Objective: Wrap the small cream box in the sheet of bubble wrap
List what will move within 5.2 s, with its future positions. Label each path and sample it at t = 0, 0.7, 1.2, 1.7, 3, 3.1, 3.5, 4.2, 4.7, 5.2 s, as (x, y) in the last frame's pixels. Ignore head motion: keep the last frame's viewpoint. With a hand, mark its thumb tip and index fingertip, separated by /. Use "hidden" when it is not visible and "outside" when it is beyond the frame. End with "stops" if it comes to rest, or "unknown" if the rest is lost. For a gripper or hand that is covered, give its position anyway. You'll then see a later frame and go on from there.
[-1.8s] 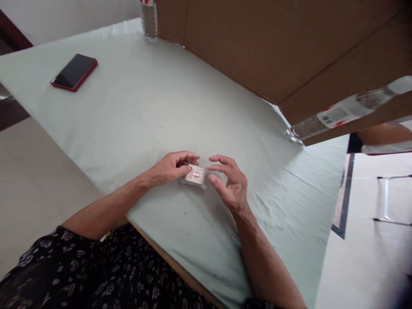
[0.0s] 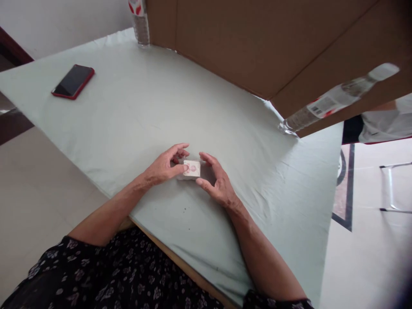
small cream box: (191, 169) (188, 168) (197, 173) hidden (195, 163) (195, 163) (195, 163) (193, 162) (250, 161) (251, 165)
sheet of bubble wrap: (191, 170) (188, 169) (200, 166) (204, 170) (197, 154) (200, 151) (197, 150) (192, 167) (195, 164) (192, 162)
left hand: (187, 167)/(188, 145) (187, 171)/(190, 149) (194, 183)/(198, 149) (196, 173)/(198, 165) (162, 149)/(162, 150) (159, 146)/(160, 143) (181, 161)/(181, 136) (184, 169)/(187, 154) (187, 181)/(189, 152) (186, 182)/(186, 150)
right hand: (196, 179)/(200, 154) (194, 162)/(190, 166) (214, 144)/(211, 149) (232, 134)/(228, 136) (223, 150)/(224, 154) (229, 147)/(231, 146) (209, 159)/(207, 149) (197, 171)/(199, 155) (248, 164)/(255, 152) (191, 188)/(195, 161)

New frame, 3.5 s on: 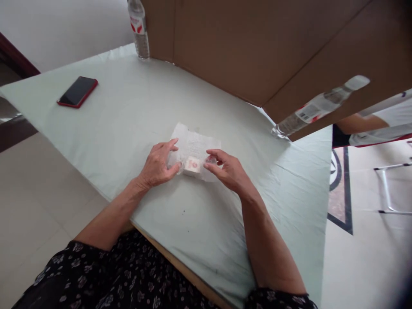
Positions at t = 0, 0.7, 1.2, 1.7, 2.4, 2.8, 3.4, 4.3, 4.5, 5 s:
small cream box: (192, 166) (191, 165) (245, 164) (245, 167) (245, 167) (208, 164) (191, 167) stops
sheet of bubble wrap: (194, 154) (190, 170) (192, 167) (190, 166) (190, 166) (190, 166) (190, 166) (192, 159) (194, 154) (192, 152)
left hand: (179, 164)/(179, 140) (182, 172)/(185, 157) (185, 183)/(187, 156) (184, 184)/(184, 154) (181, 181)/(181, 151) (181, 182)/(181, 152) (180, 182)/(182, 153) (181, 179)/(183, 182) (185, 169)/(185, 170) (189, 164)/(185, 168)
right hand: (206, 162)/(204, 153) (195, 174)/(196, 159) (243, 167)/(249, 155) (189, 190)/(193, 165) (238, 170)/(250, 154) (205, 170)/(208, 154) (190, 176)/(187, 157) (196, 173)/(193, 155) (205, 175)/(200, 156) (200, 165)/(202, 169)

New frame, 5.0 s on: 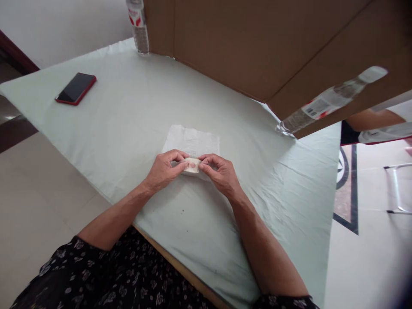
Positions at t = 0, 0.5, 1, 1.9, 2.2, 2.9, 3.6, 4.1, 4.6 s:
sheet of bubble wrap: (192, 150) (193, 152) (193, 154) (190, 153) (190, 154) (189, 153) (198, 151) (202, 152) (204, 159)
left hand: (189, 163)/(185, 167) (191, 163)/(187, 167) (190, 163)/(186, 167) (167, 164)/(158, 151) (174, 167)/(165, 161) (175, 164)/(165, 167) (182, 161)/(177, 159) (188, 169)/(192, 169) (190, 169)/(193, 169)
right hand: (200, 164)/(203, 168) (200, 164)/(203, 169) (208, 166)/(204, 164) (188, 171)/(185, 166) (186, 171)/(184, 164) (187, 172)/(183, 165) (186, 172)/(185, 166) (200, 177)/(191, 176) (216, 173)/(222, 163)

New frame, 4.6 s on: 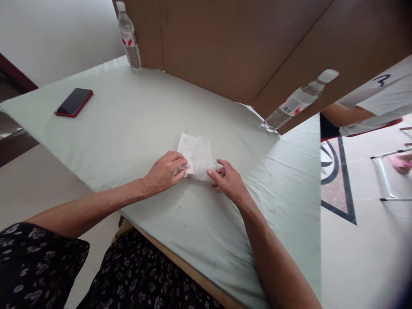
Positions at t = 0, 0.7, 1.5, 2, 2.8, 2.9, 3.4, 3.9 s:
sheet of bubble wrap: (196, 157) (191, 151) (188, 150) (190, 152) (189, 151) (189, 155) (189, 169) (187, 172)
left hand: (184, 167)/(187, 167) (185, 167)/(186, 168) (185, 166)/(186, 165) (186, 167)/(188, 162) (186, 167)/(191, 161) (186, 167)/(187, 160) (188, 169)/(183, 162) (176, 173)/(185, 163)
right hand: (208, 170)/(214, 161) (191, 158)/(199, 143) (193, 169)/(187, 149) (192, 148)/(195, 146) (188, 145)/(188, 146) (188, 146)/(187, 147) (189, 166)/(184, 166) (190, 173)/(183, 165)

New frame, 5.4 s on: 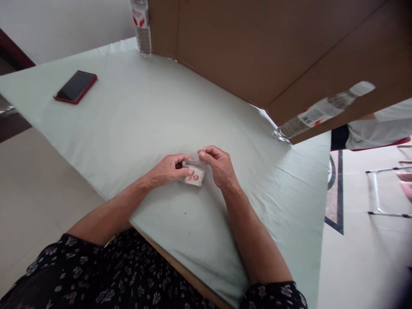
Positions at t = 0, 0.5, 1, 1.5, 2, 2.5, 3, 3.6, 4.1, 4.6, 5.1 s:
small cream box: (194, 177) (191, 170) (191, 167) (193, 169) (193, 169) (194, 169) (194, 167) (193, 168) (194, 169) (192, 168) (196, 171)
left hand: (195, 172)/(197, 164) (191, 159)/(193, 162) (188, 158)/(192, 160) (186, 155)/(188, 155) (173, 151)/(178, 147) (188, 168)/(194, 151) (188, 166)/(195, 150) (181, 160)/(189, 149) (186, 168)/(194, 156) (189, 168)/(196, 158) (197, 174)/(197, 152)
right hand: (199, 152)/(200, 153) (195, 163)/(190, 162) (190, 178)/(195, 149) (203, 172)/(205, 150) (228, 157)/(220, 148) (191, 178)/(197, 153) (192, 184)/(198, 152) (189, 180)/(196, 151) (193, 178)/(196, 154) (194, 168)/(190, 167) (201, 155)/(198, 157)

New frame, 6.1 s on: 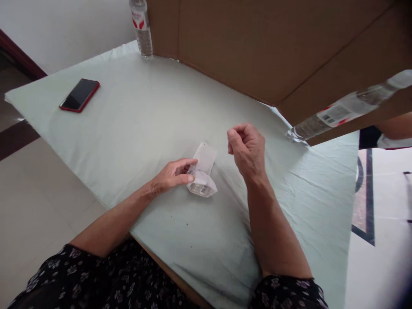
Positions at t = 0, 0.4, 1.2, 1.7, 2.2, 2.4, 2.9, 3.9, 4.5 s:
small cream box: (202, 187) (191, 188) (199, 177) (199, 177) (199, 177) (198, 176) (259, 187) stops
sheet of bubble wrap: (203, 171) (197, 173) (200, 158) (198, 161) (197, 176) stops
left hand: (195, 179)/(200, 163) (187, 169)/(195, 155) (169, 156)/(168, 158) (188, 171)/(186, 149) (188, 181)/(192, 164) (190, 196)/(196, 159) (189, 201)/(197, 162) (171, 195)/(177, 166) (191, 212)/(197, 201)
right hand: (228, 128)/(227, 136) (196, 166)/(205, 170) (225, 158)/(224, 161) (212, 170)/(214, 152) (216, 188)/(211, 179) (197, 182)/(194, 163) (255, 188)/(268, 168) (206, 213)/(206, 179) (251, 188)/(259, 165)

